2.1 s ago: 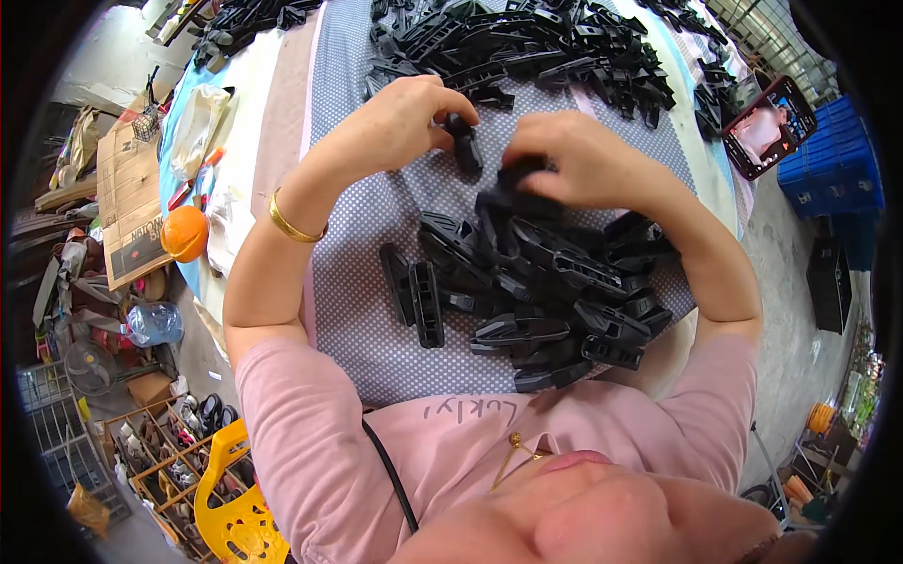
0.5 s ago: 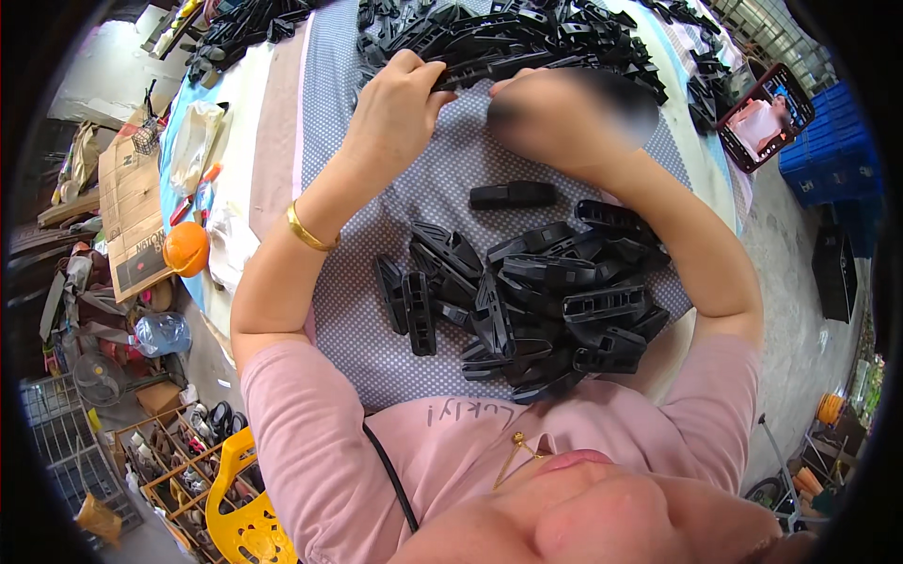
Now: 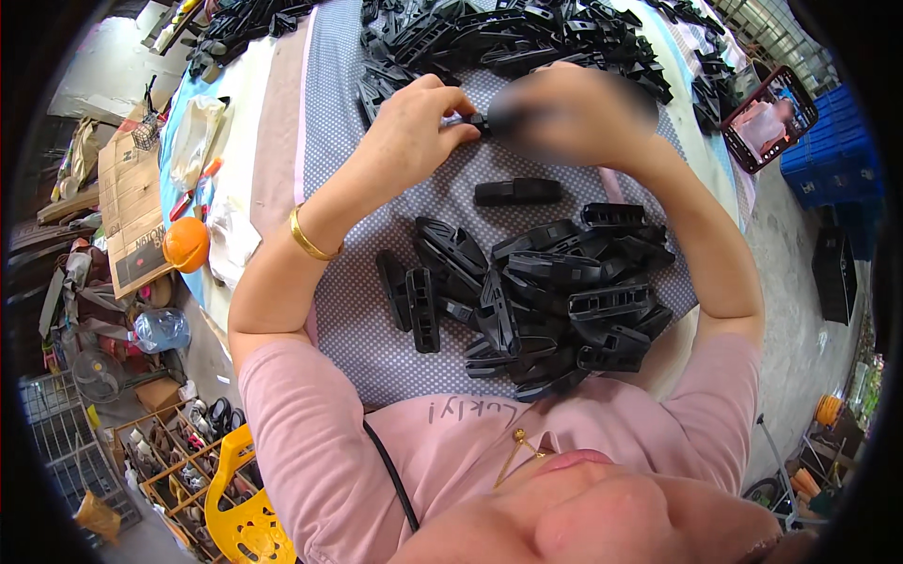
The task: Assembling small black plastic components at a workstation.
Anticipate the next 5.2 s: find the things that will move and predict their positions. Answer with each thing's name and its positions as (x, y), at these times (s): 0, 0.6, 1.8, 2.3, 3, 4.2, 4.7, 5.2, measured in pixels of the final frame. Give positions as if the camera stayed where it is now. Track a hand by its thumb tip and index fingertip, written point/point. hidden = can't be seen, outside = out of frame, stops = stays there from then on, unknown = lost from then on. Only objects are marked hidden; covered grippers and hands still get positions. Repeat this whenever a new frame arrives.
black plastic clip: (484, 124) (503, 141) (542, 204) stops
black plastic clip: hidden hidden (477, 105) (494, 129) (496, 138) (523, 178) stops
left hand: (472, 127)/(466, 109) (485, 149)/(481, 130) (466, 114)/(478, 85) (498, 132)/(490, 111) (482, 155)/(475, 135) (502, 157)/(497, 137) (494, 153)/(485, 130) (501, 156)/(489, 136)
right hand: (531, 126)/(516, 99) (520, 144)/(520, 123) (543, 130)/(531, 106) (539, 129)/(527, 106) (519, 148)/(511, 126) (573, 109)/(560, 84) (534, 147)/(521, 118) (541, 149)/(534, 128)

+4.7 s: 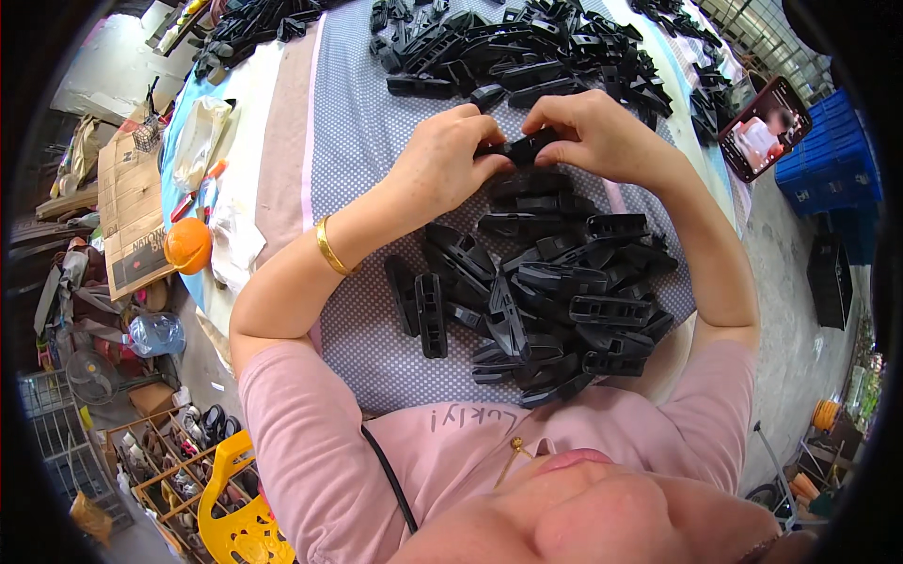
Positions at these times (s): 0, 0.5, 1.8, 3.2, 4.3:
black plastic clip: (516, 148) (525, 152) (529, 177) stops
left hand: (500, 162)/(491, 140) (506, 165)/(495, 146) (504, 150)/(489, 128) (501, 150)/(501, 129) (491, 135)/(495, 115)
right hand: (539, 157)/(527, 128) (546, 159)/(539, 139) (545, 126)/(529, 105) (536, 131)/(530, 117) (546, 100)/(531, 71)

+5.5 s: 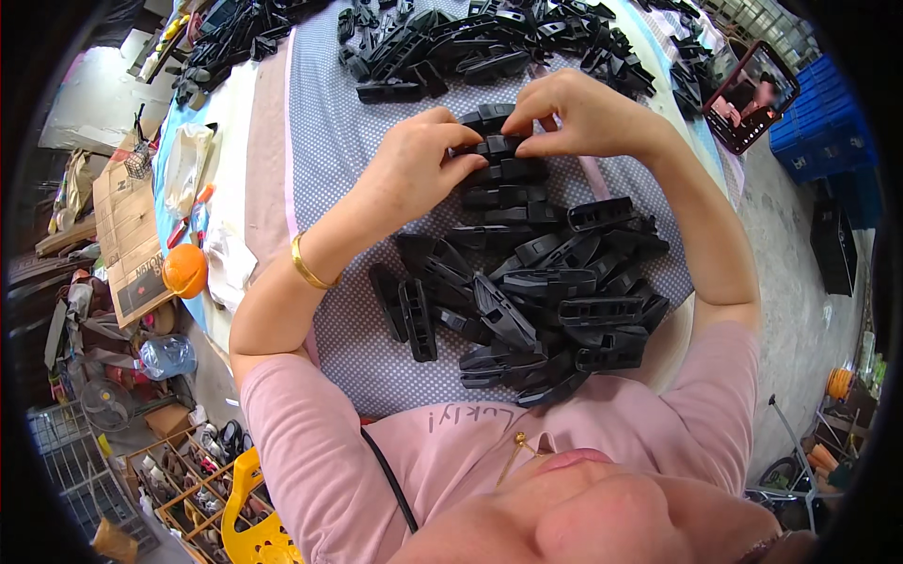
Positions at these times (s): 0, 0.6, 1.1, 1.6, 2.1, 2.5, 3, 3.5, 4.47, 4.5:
black plastic clip: (505, 172) (505, 172) (505, 172) (505, 172) (523, 168) hidden hidden hidden hidden hidden
black plastic clip: (488, 116) (488, 116) (488, 116) (488, 116) (514, 139) hidden hidden hidden hidden hidden
black plastic clip: hidden hidden hidden hidden hidden hidden (483, 81) (477, 132) (484, 131) (484, 131)
bunch of black plastic clips: (532, 302) (532, 302) (532, 302) (532, 302) (532, 302) (549, 318) (526, 348) stops
left hand: (478, 163)/(474, 145) (472, 155)/(466, 142) (471, 160)/(463, 146) (467, 164)/(458, 144) (516, 187)/(524, 126) (545, 320)/(580, 214) (498, 141)/(490, 96) (469, 130)/(467, 117) (463, 150)/(460, 126) (463, 150)/(459, 127)
right hand: (523, 154)/(512, 136) (503, 155)/(503, 135) (511, 156)/(500, 136) (519, 118)/(518, 109) (574, 95)/(591, 77) (517, 84)/(513, 49) (504, 105)/(513, 92) (547, 111)/(557, 83) (508, 146)/(496, 117) (511, 142)/(499, 113)

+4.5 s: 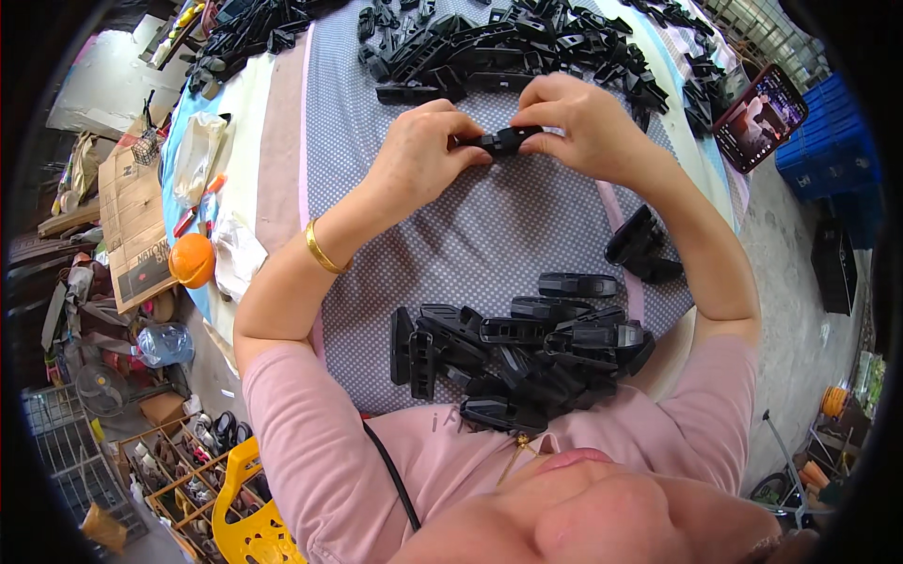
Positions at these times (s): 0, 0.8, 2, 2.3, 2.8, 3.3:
black plastic clip: (502, 141) (534, 200) stops
black plastic clip: hidden hidden (488, 132) (490, 133) (494, 136) (530, 181)
left hand: (476, 156)/(473, 134) (469, 132)/(459, 107) (488, 146)/(472, 124) (468, 155)/(454, 132) (477, 153)/(472, 133) (496, 145)/(499, 104)
right hand: (524, 151)/(514, 122) (552, 75)/(551, 52) (514, 119)/(493, 108) (511, 137)/(500, 111) (512, 146)/(504, 123) (514, 104)/(501, 74)

